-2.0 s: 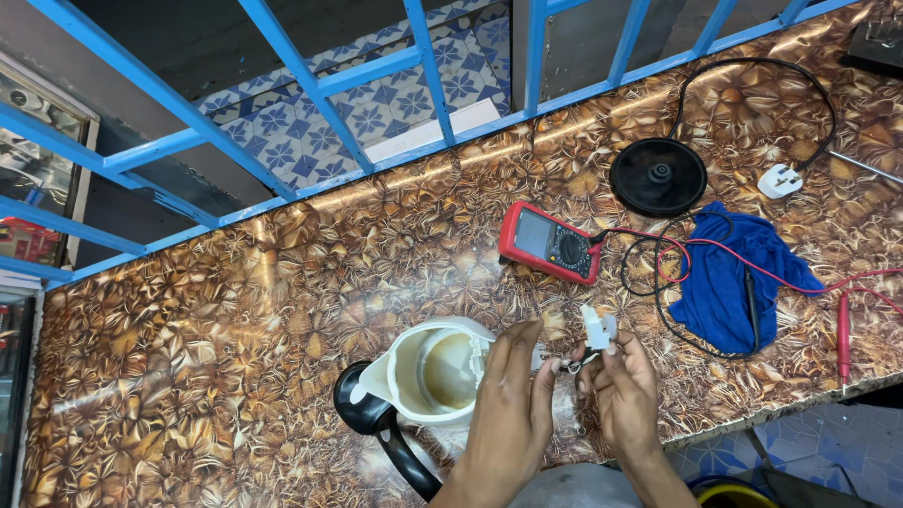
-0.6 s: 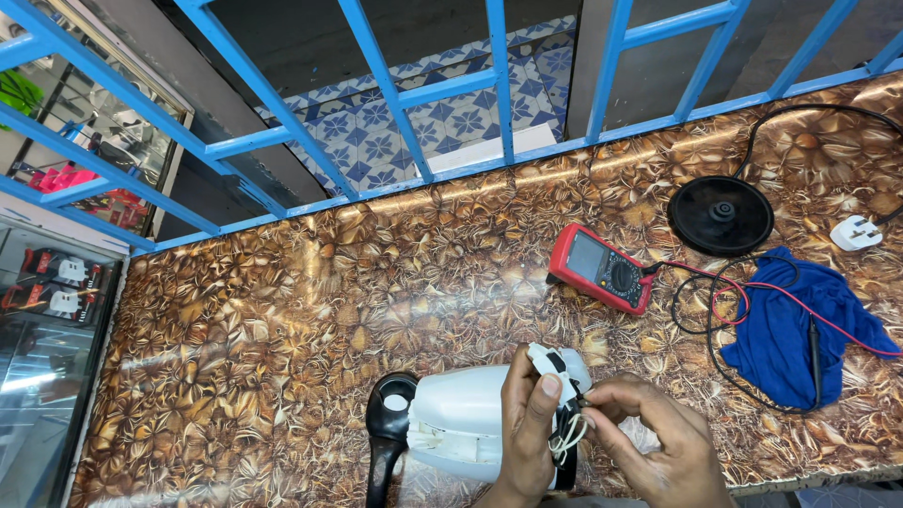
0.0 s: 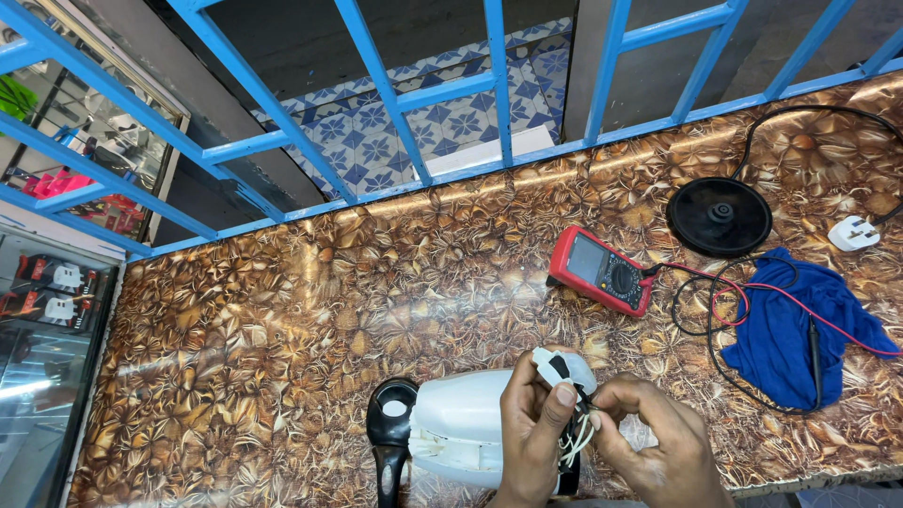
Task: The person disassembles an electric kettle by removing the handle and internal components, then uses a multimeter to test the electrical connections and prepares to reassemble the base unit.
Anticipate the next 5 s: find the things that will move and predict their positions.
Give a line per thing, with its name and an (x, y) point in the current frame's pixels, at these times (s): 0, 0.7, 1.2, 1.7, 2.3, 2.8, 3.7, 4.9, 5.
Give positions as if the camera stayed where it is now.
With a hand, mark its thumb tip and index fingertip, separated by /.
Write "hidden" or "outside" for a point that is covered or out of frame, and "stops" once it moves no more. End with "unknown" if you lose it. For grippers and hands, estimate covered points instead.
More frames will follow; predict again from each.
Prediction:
left hand: (570, 386)/(575, 362) (551, 376)/(559, 354) (553, 375)/(564, 373) (553, 374)/(558, 366) (558, 392)/(570, 360) (560, 394)/(573, 363) (562, 394)/(569, 364) stops
right hand: (595, 419)/(602, 409) (628, 413)/(635, 405) (620, 400)/(615, 389) (622, 418)/(619, 396) (613, 422)/(609, 402) (604, 464)/(607, 440) (609, 419)/(624, 428) (623, 418)/(611, 414) (625, 420)/(612, 414)

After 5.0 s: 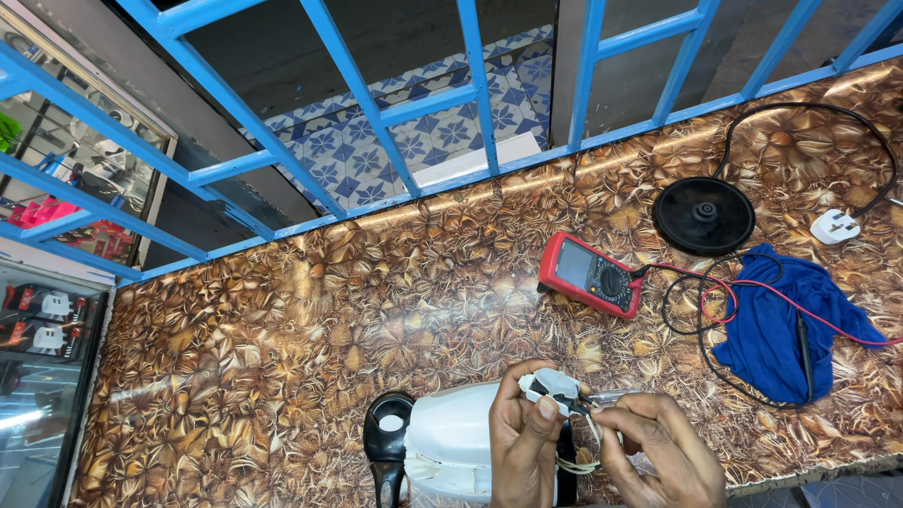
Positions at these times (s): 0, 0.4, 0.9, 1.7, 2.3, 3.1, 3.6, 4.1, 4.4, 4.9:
left hand: (552, 400)/(551, 367) (554, 400)/(554, 367) (553, 394)/(552, 375) (559, 391)/(547, 380) (558, 392)/(552, 374) (548, 398)/(555, 373) (548, 399)/(553, 377) (567, 403)/(559, 388) stops
right hand: (610, 424)/(596, 418) (608, 420)/(602, 411) (614, 415)/(608, 403) (598, 410)/(604, 400) (603, 413)/(607, 402) (594, 427)/(591, 423) (593, 430)/(590, 418) (590, 415)/(610, 407) (593, 418)/(609, 410) (589, 417)/(605, 412)

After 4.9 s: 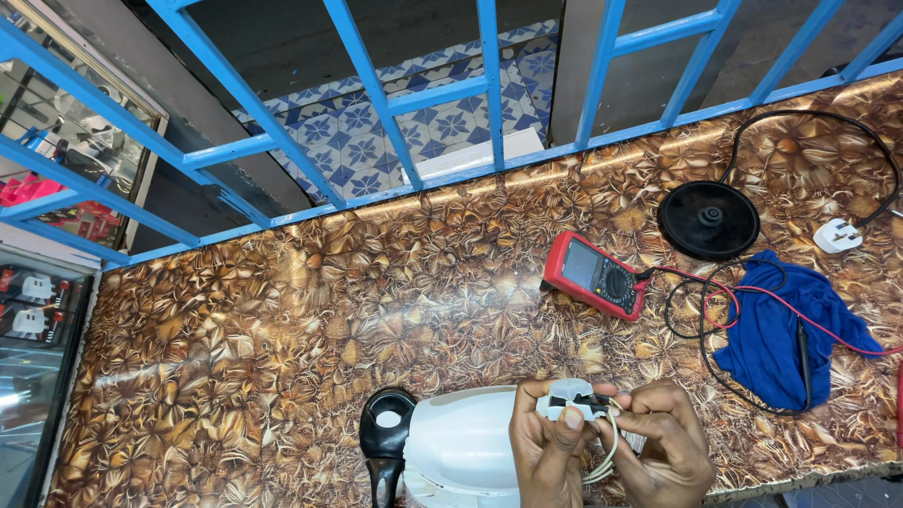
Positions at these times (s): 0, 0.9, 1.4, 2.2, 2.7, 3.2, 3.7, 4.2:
white kettle switch with wires: (570, 401) (570, 405) (575, 404) (586, 410) (587, 409) (588, 409) (589, 410) (581, 407)
left hand: (576, 411)/(566, 395) (572, 412)/(562, 388) (578, 411)/(569, 390) (592, 417)/(582, 395) (593, 416)/(584, 398) (597, 422)/(575, 369) (597, 419)/(584, 389) (587, 418)/(571, 374)
right hand: (598, 421)/(615, 416) (604, 425)/(603, 404) (614, 424)/(605, 409) (605, 426)/(611, 386) (610, 426)/(612, 385) (608, 428)/(615, 389) (608, 427)/(617, 390) (602, 432)/(627, 413)

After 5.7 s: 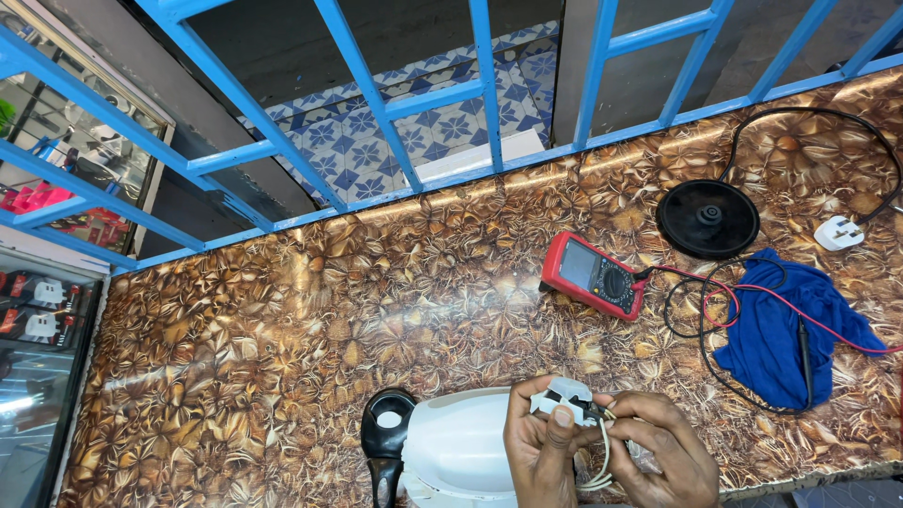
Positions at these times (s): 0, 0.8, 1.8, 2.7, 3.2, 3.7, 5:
white kettle switch with wires: (566, 402) (569, 406) (581, 415) (589, 415) (572, 406) stops
left hand: (565, 412)/(555, 385) (571, 417)/(560, 389) (584, 428)/(574, 396) (593, 425)/(583, 397) (570, 414)/(562, 388) (573, 414)/(571, 389) (573, 414)/(565, 385)
right hand: (604, 426)/(608, 430) (604, 432)/(610, 423) (600, 443)/(617, 439) (601, 434)/(620, 401) (595, 432)/(612, 408) (607, 430)/(615, 433) (598, 440)/(609, 434)

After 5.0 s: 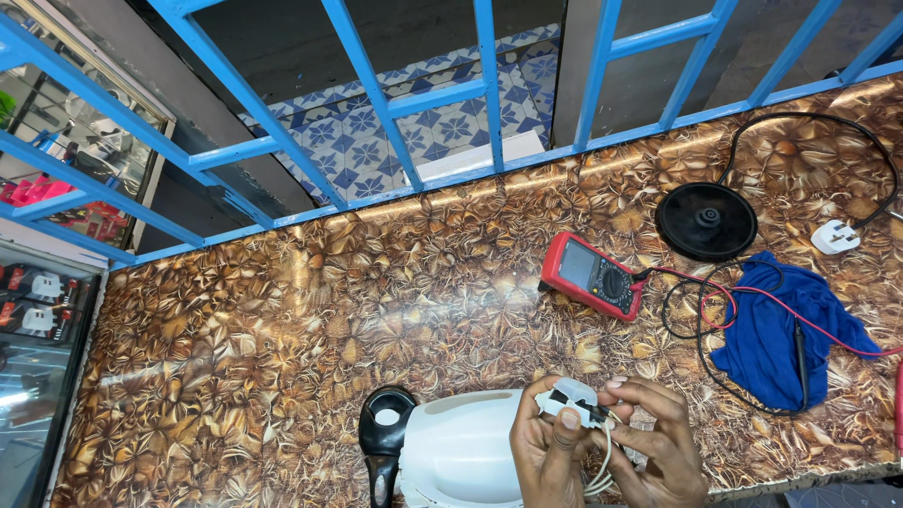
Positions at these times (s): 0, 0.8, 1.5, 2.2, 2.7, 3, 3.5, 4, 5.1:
white kettle switch with wires: (570, 402) (575, 405) (573, 405) (577, 406) (575, 403) (575, 403) (582, 407) (584, 412) (587, 414)
left hand: (572, 410)/(564, 382) (570, 413)/(566, 387) (567, 414)/(564, 387) (573, 411)/(569, 389) (574, 411)/(567, 385) (577, 409)/(569, 387) (584, 409)/(576, 389) (583, 421)/(578, 392) (586, 423)/(580, 394)
right hand: (597, 436)/(608, 430) (606, 428)/(610, 431) (617, 435)/(619, 442) (608, 429)/(615, 429) (605, 433)/(609, 432) (607, 438)/(610, 432) (601, 436)/(617, 430) (604, 446)/(621, 432) (606, 446)/(616, 428)

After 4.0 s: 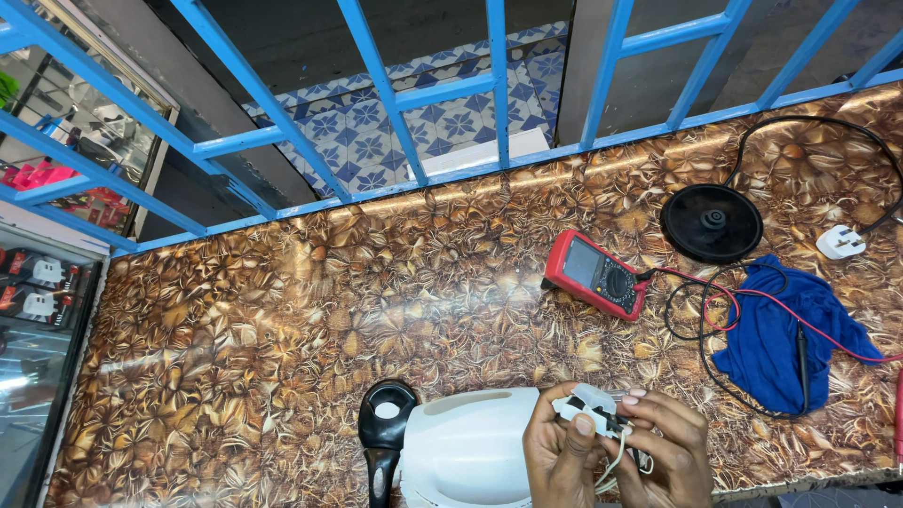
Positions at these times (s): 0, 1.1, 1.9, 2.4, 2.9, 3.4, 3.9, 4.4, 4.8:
left hand: (587, 419)/(581, 390) (590, 420)/(583, 392) (594, 420)/(587, 395) (597, 418)/(596, 383) (599, 418)/(595, 374) (601, 420)/(593, 369) (601, 419)/(598, 380) (599, 418)/(594, 373) (601, 415)/(594, 366)
right hand: (608, 444)/(626, 430) (611, 444)/(621, 426) (612, 442)/(622, 400) (611, 431)/(625, 395) (609, 438)/(633, 389) (613, 436)/(625, 398) (616, 435)/(643, 394) (614, 436)/(639, 393) (613, 436)/(630, 402)

